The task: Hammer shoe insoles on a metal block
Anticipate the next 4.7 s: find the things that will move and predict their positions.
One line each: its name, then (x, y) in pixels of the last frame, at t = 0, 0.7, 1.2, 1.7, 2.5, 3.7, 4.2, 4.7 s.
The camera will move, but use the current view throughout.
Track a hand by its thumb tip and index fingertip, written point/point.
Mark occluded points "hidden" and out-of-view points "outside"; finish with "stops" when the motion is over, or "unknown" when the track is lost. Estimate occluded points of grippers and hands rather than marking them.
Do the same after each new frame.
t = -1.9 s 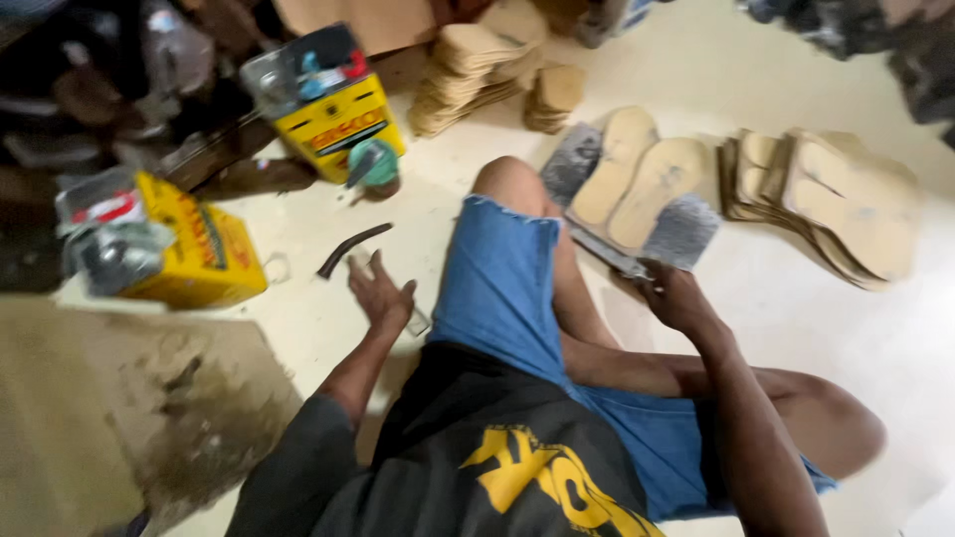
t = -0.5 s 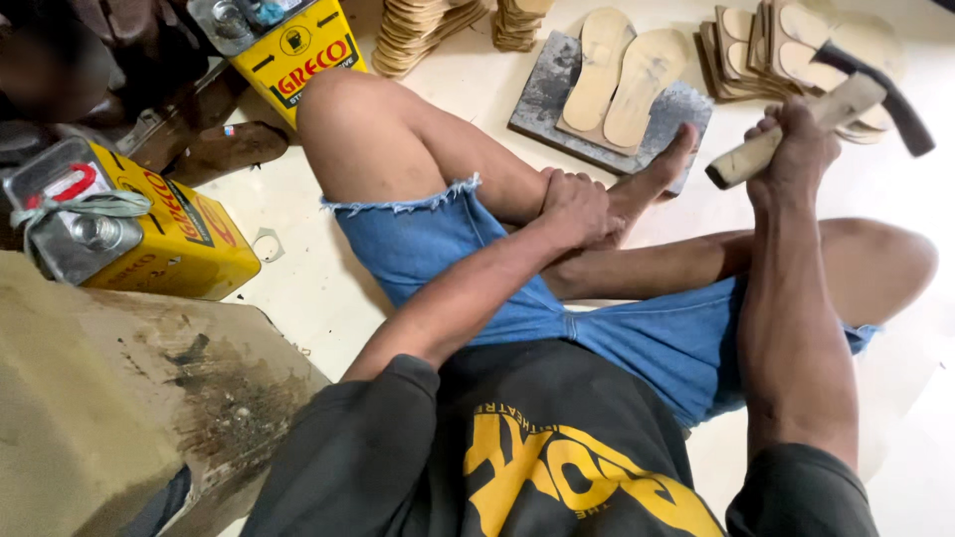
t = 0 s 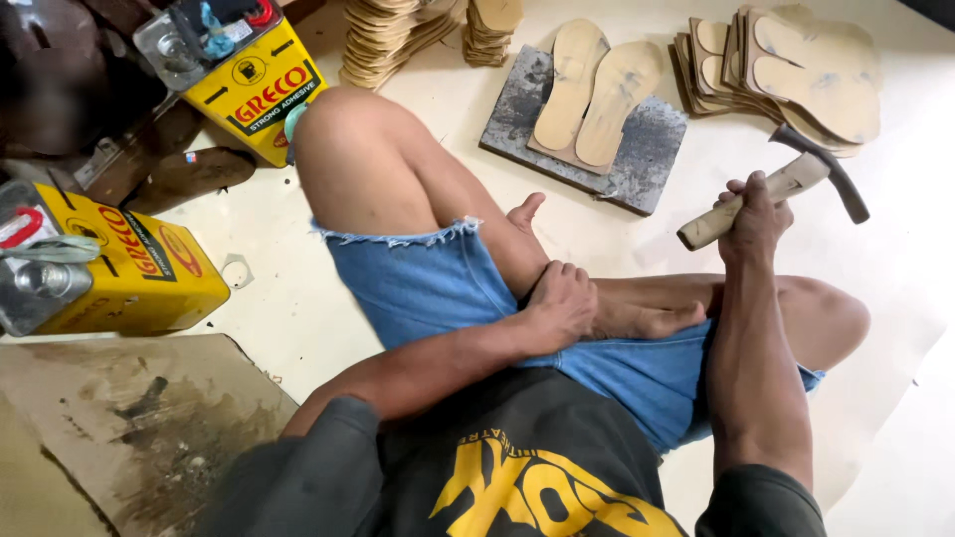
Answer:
wooden-handled hammer: (788, 182) (681, 114) (617, 93) (582, 80) (608, 102) (650, 99) (657, 133) (644, 172)
left hand: (589, 310)/(582, 294) (600, 330)/(592, 309) (556, 181)/(547, 141) (557, 204)/(541, 151) (572, 160)/(549, 120) (565, 169)/(552, 129) (570, 172)/(581, 132) (566, 180)/(579, 140)
right hand: (754, 169)/(758, 181) (664, 150)/(686, 126) (602, 126)/(621, 102) (576, 114)/(591, 103) (600, 130)/(612, 126) (640, 129)/(657, 126) (654, 153)/(671, 149) (648, 174)/(653, 172)

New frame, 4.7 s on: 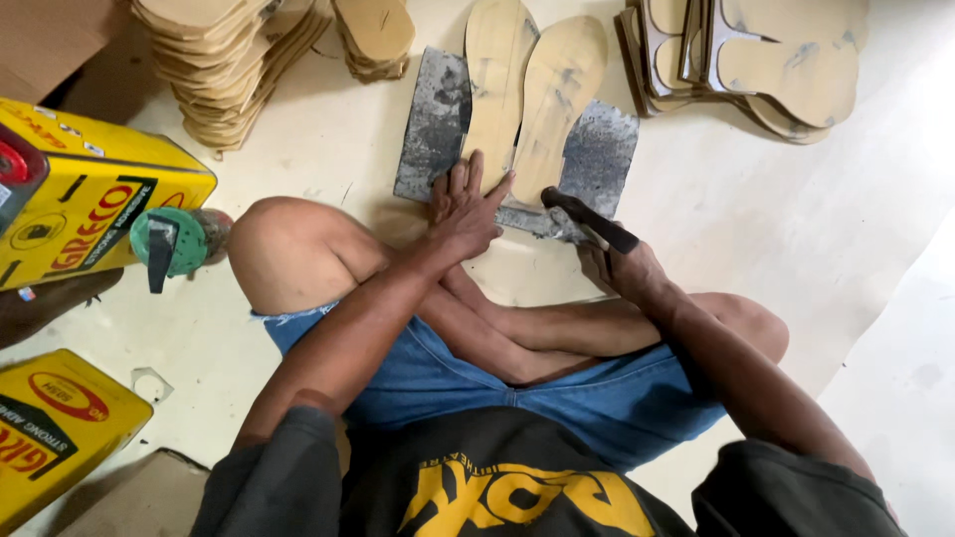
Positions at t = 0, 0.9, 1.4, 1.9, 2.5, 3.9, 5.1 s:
wooden-handled hammer: (585, 231) (552, 210) (559, 154) (555, 211) (598, 196) (539, 154) (511, 197)
left hand: (500, 233)/(509, 179) (502, 230)/(489, 170) (504, 233)/(489, 174) (503, 231)/(490, 172) (501, 236)/(514, 187) (491, 204)/(469, 160) (424, 130)/(402, 106)
right hand: (590, 236)/(595, 230) (559, 236)/(575, 224) (553, 200)/(573, 192) (564, 234)/(579, 224) (597, 225)/(616, 221) (533, 187)/(553, 179) (508, 233)/(522, 219)

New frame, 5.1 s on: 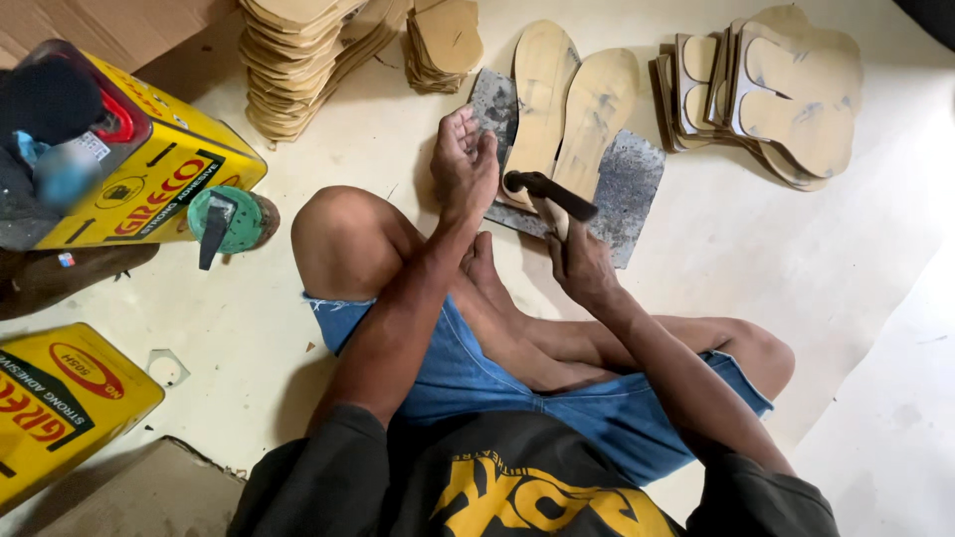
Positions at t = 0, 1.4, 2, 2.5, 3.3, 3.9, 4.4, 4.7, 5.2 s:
wooden-handled hammer: (552, 209) (556, 197) (583, 193) (590, 168) (609, 292) (587, 294) stops
pair of tan insoles: (567, 119) (567, 119) (567, 119) (567, 119) (575, 127) outside outside stops
left hand: (486, 136)/(467, 113) (486, 143)/(473, 122) (533, 213)/(520, 166) (531, 229)/(517, 177) (544, 196)/(519, 161) (589, 12)/outside (629, 88)/(618, 65) (771, 116)/(768, 73) (761, 114)/(761, 40)
right hand: (547, 242)/(560, 230) (548, 218)/(566, 213) (576, 226)/(593, 220) (574, 198)/(592, 198) (592, 292)/(589, 309) (580, 290)/(575, 299) (575, 286)/(573, 284) (586, 283)/(578, 272) (589, 279)/(578, 276)

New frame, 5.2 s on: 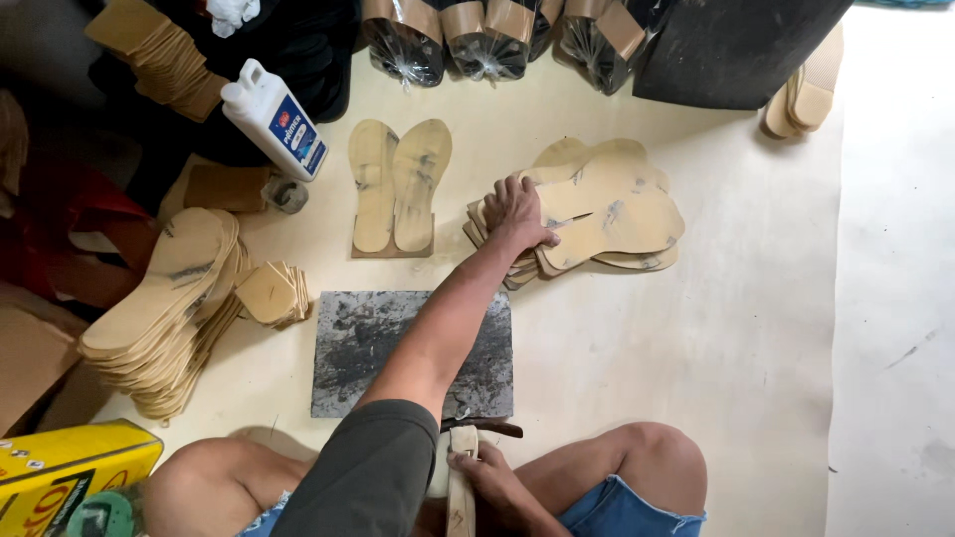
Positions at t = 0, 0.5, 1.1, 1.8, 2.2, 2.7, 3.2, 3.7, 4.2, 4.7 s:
wooden-handled hammer: (464, 455) (460, 454) (467, 475) (376, 324) (395, 325) (435, 325) (423, 373) (428, 374) (403, 369) (378, 344)
pair of tan insoles: (600, 212) (472, 285) (414, 298) (413, 289) stops
left hand: (559, 237)/(528, 186) (412, 320)/(409, 315) (384, 375)/(371, 368) (410, 397)/(394, 369) (404, 398)/(391, 366) (410, 404)/(390, 369) (400, 399)/(389, 365) (378, 376)/(355, 347) (379, 375)/(338, 344) (382, 375)/(334, 339)
right hand: (456, 448)/(451, 444) (446, 455)/(447, 459) (447, 495)/(459, 497) (378, 360)/(395, 339) (397, 360)/(414, 338) (419, 364)/(438, 352) (424, 397)/(437, 372) (425, 412)/(433, 386) (417, 404)/(428, 387) (382, 373)/(400, 362)

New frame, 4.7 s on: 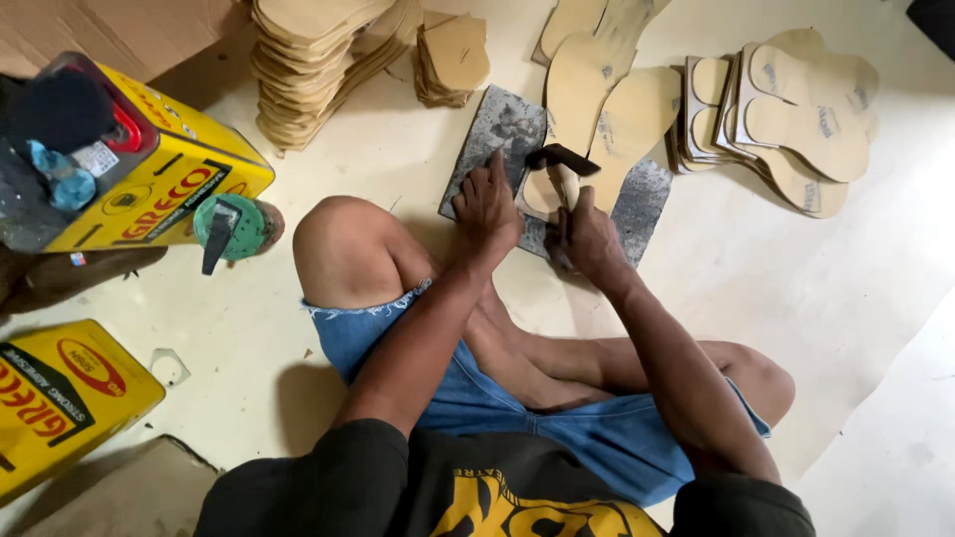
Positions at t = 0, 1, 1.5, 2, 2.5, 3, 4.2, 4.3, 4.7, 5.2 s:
wooden-handled hammer: (563, 178) (594, 211) (578, 186) (646, 183) (647, 218) (669, 214) (609, 234) (617, 228) (618, 207) (655, 184)
left hand: (520, 211)/(495, 153) (532, 238)/(536, 194) (539, 241)/(536, 184) (553, 257)/(568, 208) (557, 268)/(579, 220) (554, 274)/(579, 222) (561, 252)/(566, 186) stops
right hand: (556, 208)/(574, 205) (588, 255)/(605, 249) (574, 217)/(591, 216) (617, 217)/(634, 217) (635, 242)/(652, 238) (655, 259)/(669, 260) (615, 280)/(628, 268) (612, 267)/(623, 261) (609, 238)/(625, 236) (634, 232)/(650, 232)

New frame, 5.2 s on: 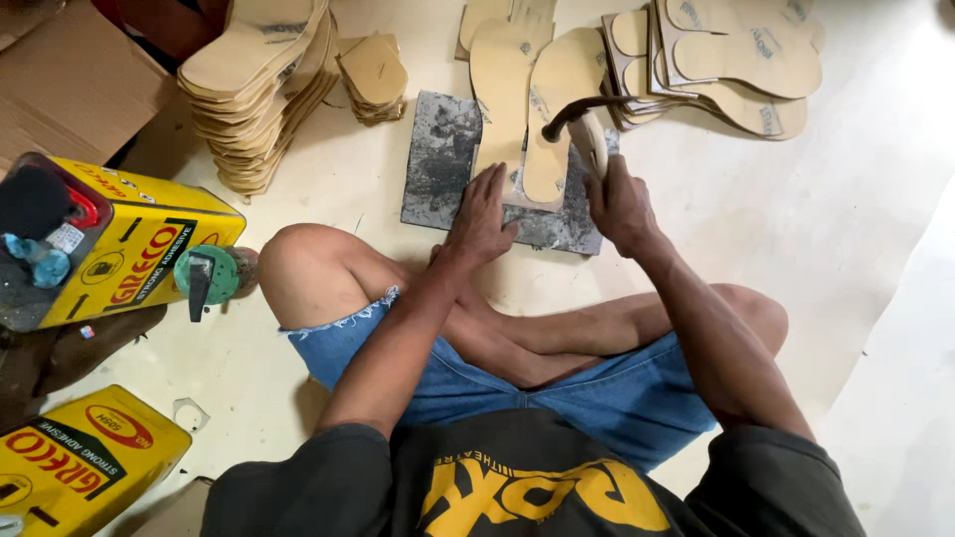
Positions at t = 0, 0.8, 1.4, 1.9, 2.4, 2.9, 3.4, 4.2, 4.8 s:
wooden-handled hammer: (588, 139) (575, 210) (609, 242) (599, 251) (597, 239) (593, 239) (593, 236) (624, 240) (502, 170)
pair of tan insoles: (530, 112) (530, 112) (530, 112) (528, 110) outside outside stops
pair of tan insoles: (742, 37) (742, 37) (742, 37) (742, 37) (742, 37) (742, 37) (746, 31) (520, 128) (509, 115)
left hand: (518, 227)/(506, 166) (518, 227)/(512, 169) (511, 204)/(477, 157) (503, 140)/(494, 127) outside (633, 43)/(629, 11) (672, 19)/outside (483, 208)/(466, 191) (509, 259)/(495, 202)
right hand: (579, 190)/(596, 187) (585, 232)/(599, 222) (588, 254)/(588, 257) (583, 262)/(586, 271) (576, 249)/(570, 257) (570, 244)/(577, 256) (569, 243)/(576, 255) (587, 252)/(598, 260) (501, 195)/(518, 182)

